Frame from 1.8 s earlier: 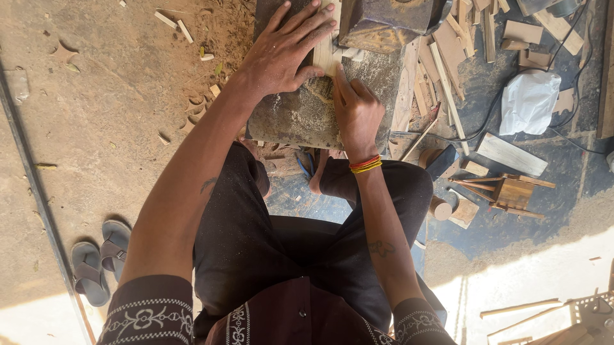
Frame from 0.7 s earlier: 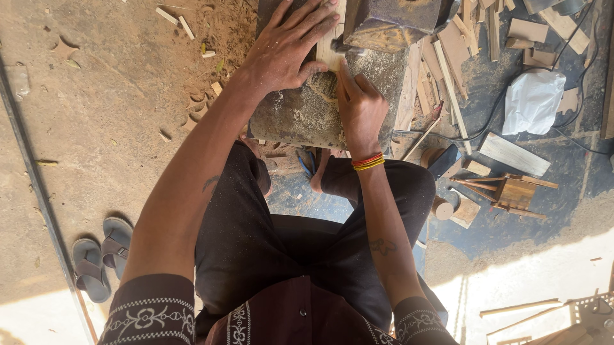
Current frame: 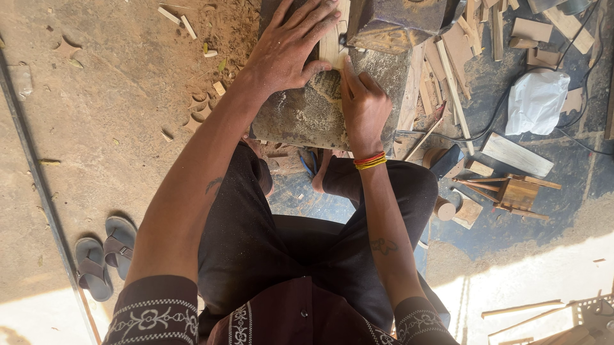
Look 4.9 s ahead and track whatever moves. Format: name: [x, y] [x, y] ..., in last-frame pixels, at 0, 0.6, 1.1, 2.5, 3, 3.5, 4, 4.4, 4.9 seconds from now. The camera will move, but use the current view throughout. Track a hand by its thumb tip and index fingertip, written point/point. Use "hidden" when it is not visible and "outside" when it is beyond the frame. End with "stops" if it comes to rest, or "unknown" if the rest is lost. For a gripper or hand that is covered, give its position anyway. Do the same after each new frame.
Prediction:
left hand: [330, 69]/[335, 15] [333, 68]/[333, 14] [333, 66]/[331, 13] [329, 59]/[340, 24] [329, 57]/[342, 20] [332, 57]/[341, 18] [331, 55]/[339, 16] stops

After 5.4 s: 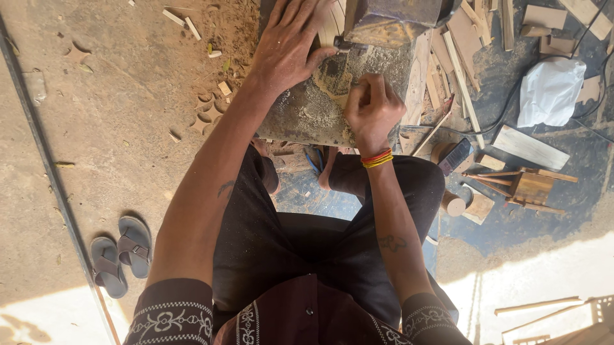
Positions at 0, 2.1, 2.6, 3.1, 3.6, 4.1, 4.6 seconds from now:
pale notched wooden board with pencil markings: [328, 15] [309, 25] [257, 35] [281, 86] [301, 92] [315, 127] [327, 133]
left hand: [333, 49]/[331, 0] [301, 42]/[295, 7] [308, 77]/[295, 23] [318, 101]/[311, 52] [331, 84]/[311, 42] [333, 123]/[310, 86] [347, 148]/[327, 110]
right hand: [367, 82]/[362, 84] [456, 187]/[465, 178] [333, 104]/[354, 81] [363, 76]/[370, 62] [348, 103]/[345, 88] [340, 95]/[351, 75] [340, 89]/[344, 69]

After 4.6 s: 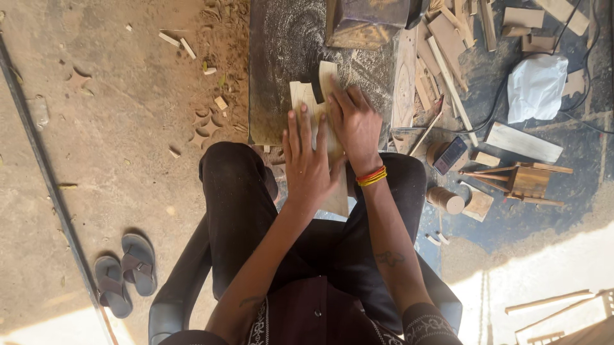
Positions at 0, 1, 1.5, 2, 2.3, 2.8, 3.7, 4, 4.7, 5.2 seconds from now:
pale notched wooden board with pencil markings: [321, 139] [329, 138] [331, 138] [333, 138] [334, 137] [335, 136] [336, 134] [336, 134] [337, 133] [332, 132]
left hand: [342, 152]/[320, 116] [323, 126]/[311, 90] [326, 126]/[313, 91] [329, 126]/[314, 91] [329, 126]/[314, 91] [332, 126]/[314, 90] [333, 124]/[313, 89] [333, 123]/[313, 88] [332, 124]/[315, 89] [314, 90]/[316, 59]
right hand: [332, 96]/[334, 77] [343, 95]/[337, 71] [345, 97]/[338, 70] [348, 97]/[339, 71] [348, 96]/[338, 69] stops

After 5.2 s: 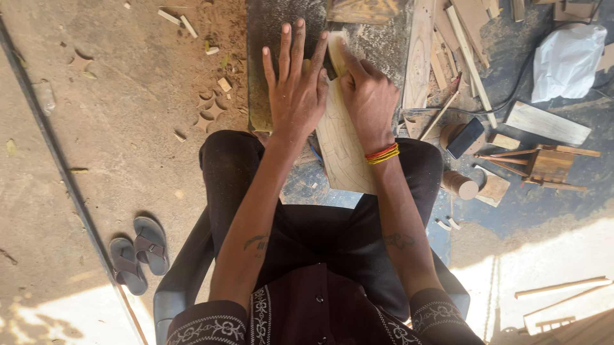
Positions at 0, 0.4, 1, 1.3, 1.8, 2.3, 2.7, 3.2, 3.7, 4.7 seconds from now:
left hand: [319, 70]/[322, 35] [316, 71]/[324, 33] [319, 69]/[326, 33] [318, 69]/[325, 31] [318, 67]/[325, 30] [316, 66]/[325, 30] [316, 64]/[326, 28] [318, 62]/[327, 28] stops

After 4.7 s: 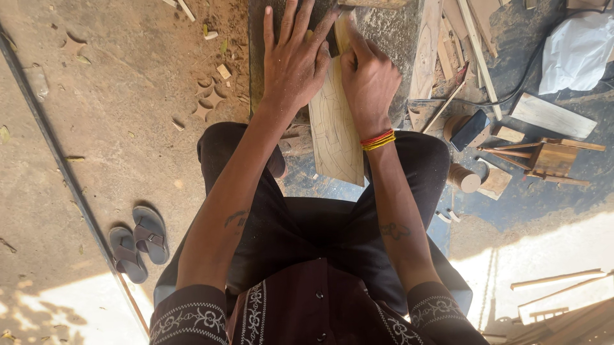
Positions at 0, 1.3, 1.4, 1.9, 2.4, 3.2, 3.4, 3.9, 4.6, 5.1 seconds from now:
left hand: [320, 45]/[332, 10] [322, 39]/[334, 3] [321, 39]/[334, 3] [322, 36]/outside [321, 37]/[332, 0] [321, 31]/outside [321, 30]/outside [329, 34]/outside [327, 50]/[333, 7] [325, 45]/[333, 13]
right hand: [359, 50]/[353, 23] [357, 47]/[354, 23] [357, 47]/[354, 22] [356, 46]/[354, 21] [356, 45]/[354, 20] [346, 45]/[355, 26] [327, 61]/[354, 17] [327, 64]/[352, 9] [325, 64]/[353, 14] [329, 85]/[353, 37]

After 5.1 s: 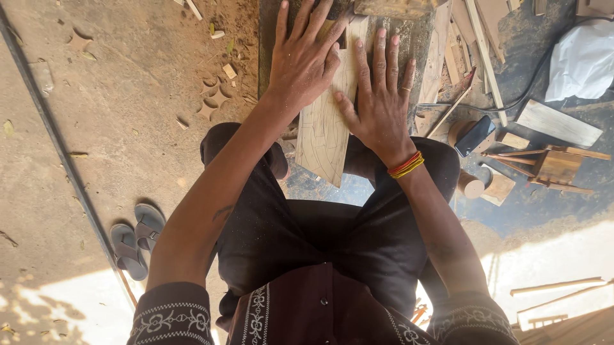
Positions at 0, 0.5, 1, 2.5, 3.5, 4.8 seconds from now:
pale notched wooden board with pencil markings: [329, 98] [328, 95] [327, 95] [327, 92] [326, 87] [324, 85]
left hand: [332, 48]/[342, 16] [330, 46]/[341, 14] [331, 43]/[339, 11] [327, 38]/outside [332, 31]/outside [333, 25]/outside
right hand: [336, 89]/[361, 41] [337, 86]/[361, 39] [337, 84]/[362, 37] [338, 79]/[363, 33] [339, 73]/[365, 29] [338, 71]/[366, 27]

